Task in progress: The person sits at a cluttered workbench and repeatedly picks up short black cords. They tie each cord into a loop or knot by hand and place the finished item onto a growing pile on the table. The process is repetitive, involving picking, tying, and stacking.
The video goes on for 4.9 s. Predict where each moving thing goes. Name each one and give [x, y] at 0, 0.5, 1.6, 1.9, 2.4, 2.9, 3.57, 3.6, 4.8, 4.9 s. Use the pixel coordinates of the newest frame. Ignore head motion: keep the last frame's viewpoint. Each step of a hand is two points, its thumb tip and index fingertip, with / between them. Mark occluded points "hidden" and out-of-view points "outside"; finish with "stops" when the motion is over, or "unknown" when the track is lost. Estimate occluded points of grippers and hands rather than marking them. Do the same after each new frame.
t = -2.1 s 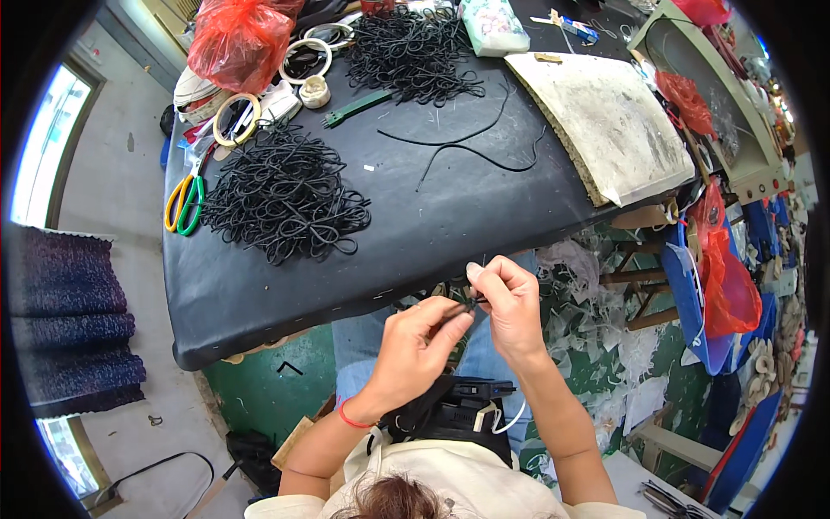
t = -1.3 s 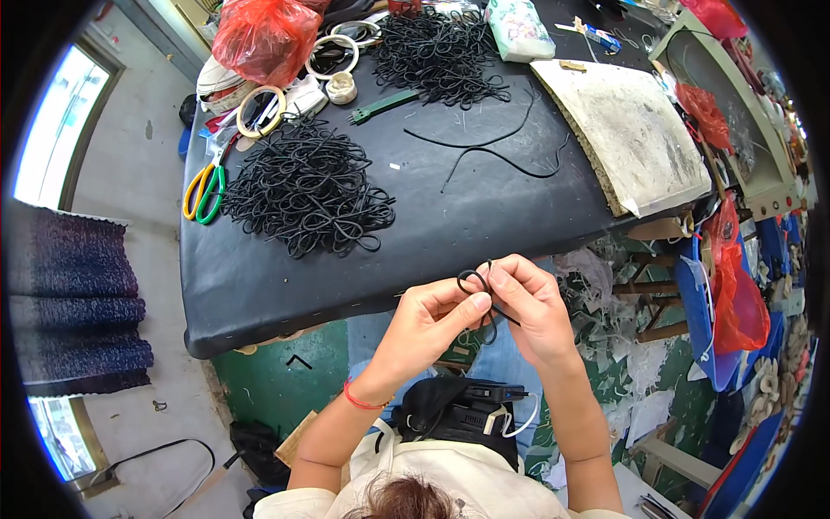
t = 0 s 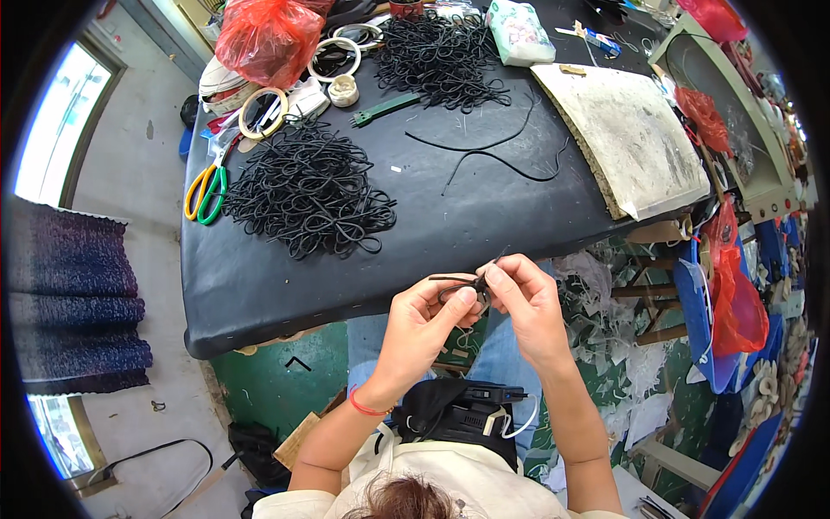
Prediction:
short black cord: [477, 283] [456, 283] hidden hidden hidden hidden hidden hidden hidden hidden
short black cord: [498, 158] [498, 158] [494, 260] [450, 269] [448, 277] [465, 289] [456, 292] [457, 293] [462, 317] [469, 320]
left hand: [471, 293]/[477, 282] [447, 288]/[451, 276] [458, 296]/[471, 293] [446, 276]/[453, 264] [436, 274]/[447, 280] [444, 297]/[449, 299] [445, 297]/[456, 285] [445, 297]/[456, 285] [464, 332]/[465, 314] [465, 332]/[466, 318]
right hand: [494, 269]/[482, 275] [469, 259]/[475, 272] [520, 257]/[528, 245] [473, 286]/[468, 266] [482, 293]/[483, 278] [503, 299]/[501, 287] [475, 322]/[464, 309] [472, 325]/[460, 312] [470, 290]/[470, 294] [477, 284]/[477, 291]

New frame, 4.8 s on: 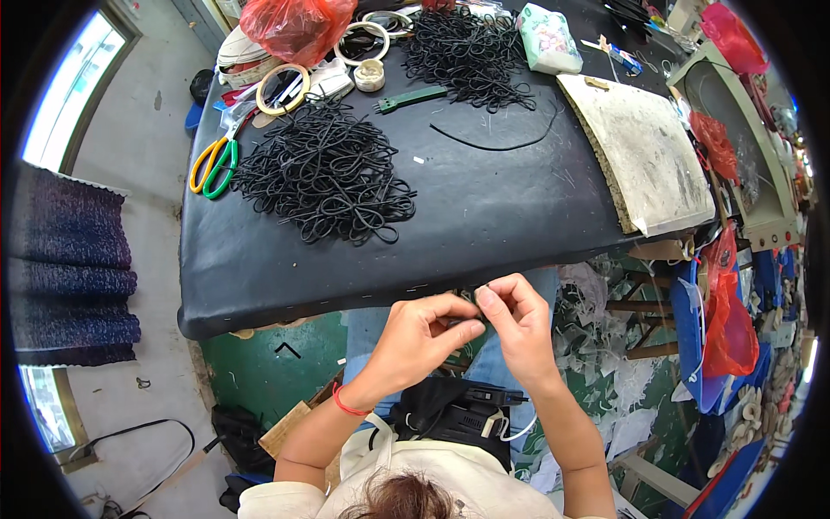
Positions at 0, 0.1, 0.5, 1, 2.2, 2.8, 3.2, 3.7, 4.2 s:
short black cord: [475, 315] [482, 319] [482, 318] [477, 320] [525, 311] [512, 293] [496, 286] [511, 307] [504, 292]
left hand: [477, 331]/[477, 313] [477, 331]/[478, 317] [478, 323]/[474, 321] [473, 334]/[471, 322] [530, 329]/[524, 331] [502, 294]/[506, 291] [502, 281]/[510, 283] [508, 304]/[512, 305] [501, 301]/[499, 299]
right hand: [487, 289]/[486, 294] [494, 284]/[493, 291] [490, 297]/[484, 309] [486, 292]/[487, 308] [533, 291]/[527, 314] [533, 267]/[533, 298] [546, 271]/[536, 254] [535, 265]/[512, 276] [516, 303]/[510, 295]

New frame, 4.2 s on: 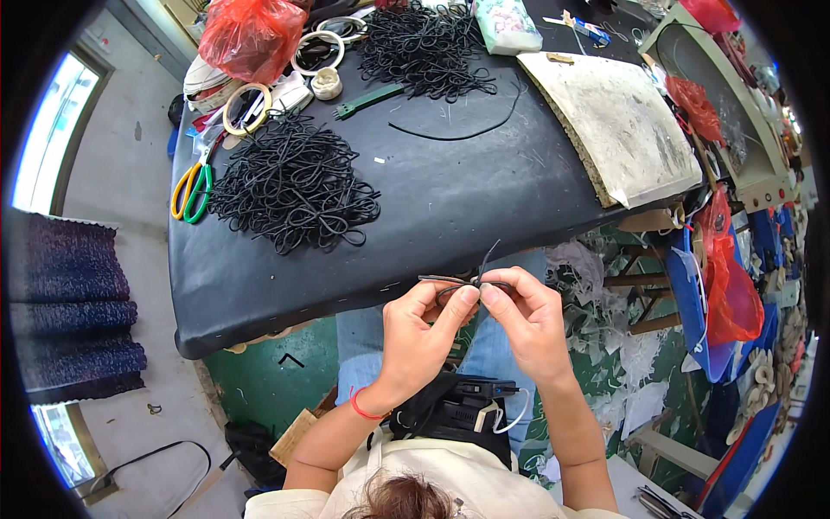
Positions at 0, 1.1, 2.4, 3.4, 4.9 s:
short black cord: [475, 282] [469, 282] [454, 280] [448, 276] hidden
left hand: [471, 291]/[471, 289] [459, 291]/[465, 292] [445, 283]/[453, 289] [441, 281]/[449, 284] [337, 233]/[330, 225]
right hand: [488, 292]/[481, 284] [490, 256]/[485, 278] [467, 290]/[459, 285] [460, 258]/[462, 280] [506, 226]/[514, 218]

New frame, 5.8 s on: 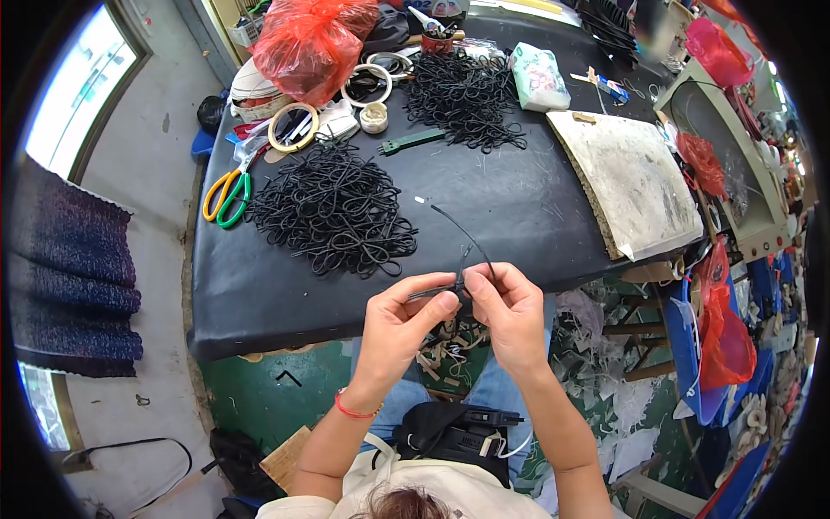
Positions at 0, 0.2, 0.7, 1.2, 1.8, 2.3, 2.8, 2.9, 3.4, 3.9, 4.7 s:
short black cord: [459, 283] [458, 290] [459, 293] [344, 226] hidden hidden hidden hidden hidden hidden hidden
short black cord: [481, 253] [485, 257] [479, 261] [527, 245] [500, 304] [471, 293] [473, 307] [481, 307] [474, 324] [475, 305] [483, 313]
left hand: [448, 300]/[449, 275] [453, 299]/[454, 278] [447, 299]/[453, 287] [353, 220]/[342, 201] [470, 331]/[475, 322] [469, 298]/[479, 300] [460, 301]/[469, 309] [469, 312]/[478, 318] [464, 337]/[472, 330] [463, 309]/[470, 297] [477, 323]/[462, 294]
right hand: [474, 277]/[468, 274] [474, 289]/[472, 283] [472, 292]/[472, 292] [528, 271]/[516, 259] [529, 294]/[533, 279] [495, 307]/[493, 291] [500, 319]/[504, 304] [495, 317]/[499, 303] [504, 317]/[499, 308] [490, 336]/[481, 319] [490, 313]/[492, 307]

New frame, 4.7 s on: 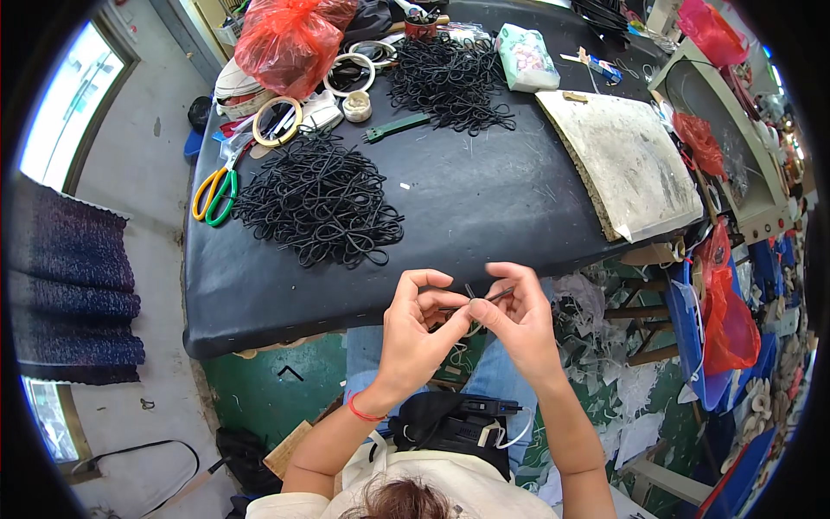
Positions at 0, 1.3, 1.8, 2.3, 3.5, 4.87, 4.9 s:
short black cord: [472, 300] [480, 321] [460, 308] stops
left hand: [466, 310]/[450, 281] [472, 336]/[480, 329] [452, 316]/[458, 316] [448, 306]/[455, 312] [456, 303]/[467, 299] [455, 308]/[458, 312] [454, 306]/[457, 311]
right hand: [479, 300]/[482, 293] [486, 284]/[498, 317] [474, 313]/[467, 308] [475, 324]/[463, 310] [515, 272]/[480, 277] [473, 310]/[468, 308] [471, 308]/[465, 306]

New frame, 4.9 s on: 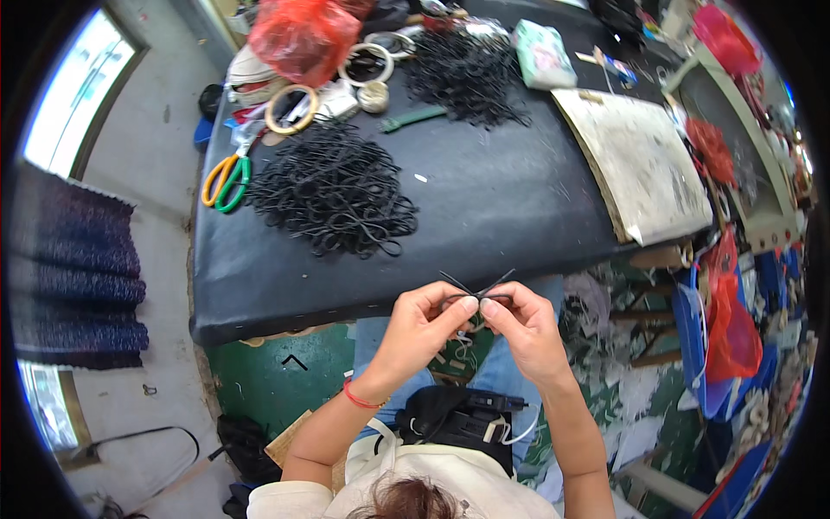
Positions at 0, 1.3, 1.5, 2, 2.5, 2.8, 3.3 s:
pile of black cord bows: [331, 191] [441, 42] [465, 45] stops
small bunch of black cord bows: hidden hidden [366, 140] [337, 166] [363, 192] [470, 36] hidden
left hand: [471, 299]/[473, 304] outside/[468, 13] [448, 15]/[438, 13] [334, 204]/[321, 146] [352, 198]/[355, 178] [458, 56]/[461, 29] [400, 133]/[415, 113]
right hand: [488, 302]/[482, 300] [454, 94]/[474, 25] [476, 94]/[502, 41] [389, 158]/[381, 119] [389, 181]/[380, 171] [498, 45]/[486, 29] [548, 166]/[552, 147]

